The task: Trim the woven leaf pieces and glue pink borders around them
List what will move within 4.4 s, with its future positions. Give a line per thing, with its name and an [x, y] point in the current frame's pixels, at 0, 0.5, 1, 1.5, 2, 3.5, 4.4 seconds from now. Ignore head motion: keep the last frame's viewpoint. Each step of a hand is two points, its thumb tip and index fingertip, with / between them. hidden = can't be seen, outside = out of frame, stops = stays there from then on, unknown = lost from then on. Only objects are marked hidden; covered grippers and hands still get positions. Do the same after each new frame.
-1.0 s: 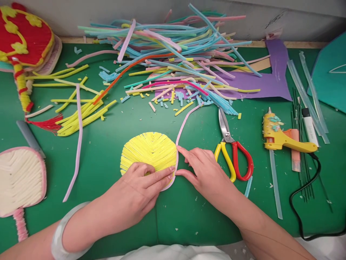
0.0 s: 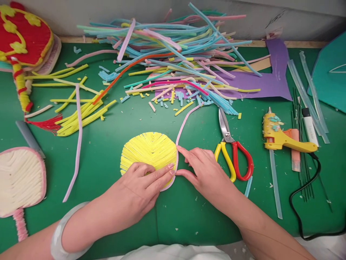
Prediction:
yellow woven leaf piece: [149, 157] [149, 157] [149, 158] [149, 157] [149, 158] [149, 159] [149, 166]
left hand: [155, 188]/[174, 175] [157, 188]/[174, 172] [156, 188]/[174, 172] [156, 188]/[175, 173] [157, 188]/[175, 173] [156, 188]/[167, 177] [154, 175]/[141, 183]
right hand: [176, 171]/[176, 149] [176, 171]/[177, 149] [176, 171]/[176, 148] [175, 171]/[175, 148] [176, 171]/[175, 148] [196, 153]/[189, 148] [159, 197]/[161, 193]

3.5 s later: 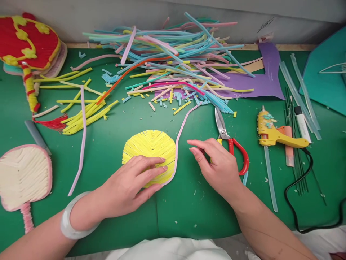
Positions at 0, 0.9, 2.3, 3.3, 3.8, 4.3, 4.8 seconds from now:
yellow woven leaf piece: [149, 154] [150, 161] [151, 161] [152, 172] [154, 172] [152, 171] [153, 169]
yellow hot glue gun: [271, 132] [271, 132] [271, 132] [271, 132] [265, 129] outside [267, 251]
left hand: [156, 181]/[166, 171] [153, 169]/[142, 177] [147, 174]/[152, 174] [169, 179]/[172, 178] [162, 177]/[172, 178] [167, 185]/[174, 183] [170, 190]/[179, 182]
right hand: [193, 148]/[186, 144] [159, 190]/[161, 187] [166, 221]/[168, 223] [257, 180]/[250, 176] [271, 138]/[267, 123] outside [252, 243]/[225, 231]

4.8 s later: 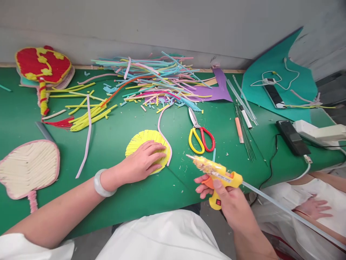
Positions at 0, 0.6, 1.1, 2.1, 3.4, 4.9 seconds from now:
yellow hot glue gun: [219, 177] [192, 185] [190, 183] [189, 182] [192, 182] [235, 130]
left hand: [161, 164]/[167, 158] [165, 157]/[180, 152] [167, 159]/[178, 157] [166, 158]/[179, 157] [166, 158]/[178, 157] [166, 158]/[180, 155]
right hand: [212, 176]/[200, 182] [184, 188]/[179, 193] [183, 185]/[180, 190] [182, 184]/[181, 191] [184, 185]/[182, 195] [245, 133]/[241, 122]

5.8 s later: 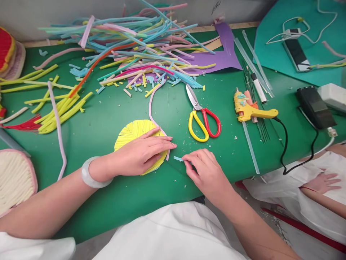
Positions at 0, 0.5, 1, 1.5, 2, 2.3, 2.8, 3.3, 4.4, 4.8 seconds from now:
short light blue pipe cleaner piece: [180, 159] [174, 159] [172, 159] [173, 159] [173, 160] [173, 160] [172, 160] [176, 157] [173, 174] [173, 175]
right hand: [187, 161]/[182, 162] [181, 161]/[178, 163] [179, 161]/[176, 164] [180, 161]/[177, 165] [180, 162]/[178, 165] [180, 162]/[177, 165] [179, 162]/[177, 165] [183, 159]/[179, 161] [175, 165]/[167, 160] [175, 165]/[167, 159]

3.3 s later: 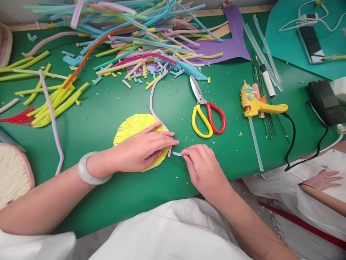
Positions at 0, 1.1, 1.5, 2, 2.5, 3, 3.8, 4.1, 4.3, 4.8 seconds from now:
short light blue pipe cleaner piece: [178, 154] [175, 171] [174, 171] [174, 171] [174, 171] [174, 171] [191, 147] [190, 148] [192, 152] hidden
right hand: [186, 156]/[181, 157] [177, 161]/[169, 156] [177, 162]/[168, 155] [176, 161]/[168, 156] [177, 161]/[168, 155] [175, 161]/[169, 156] [193, 151]/[191, 143] [185, 161]/[183, 162] [180, 165]/[177, 161] [175, 157]/[169, 154]

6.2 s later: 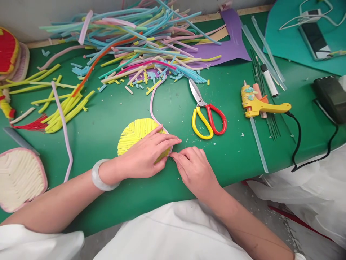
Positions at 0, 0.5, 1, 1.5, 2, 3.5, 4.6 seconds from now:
right hand: [177, 157]/[171, 156] [197, 152]/[204, 163] [199, 151]/[202, 154] [185, 162]/[183, 160] [186, 163]/[182, 164] [199, 147]/[193, 148] [191, 150]/[189, 155]

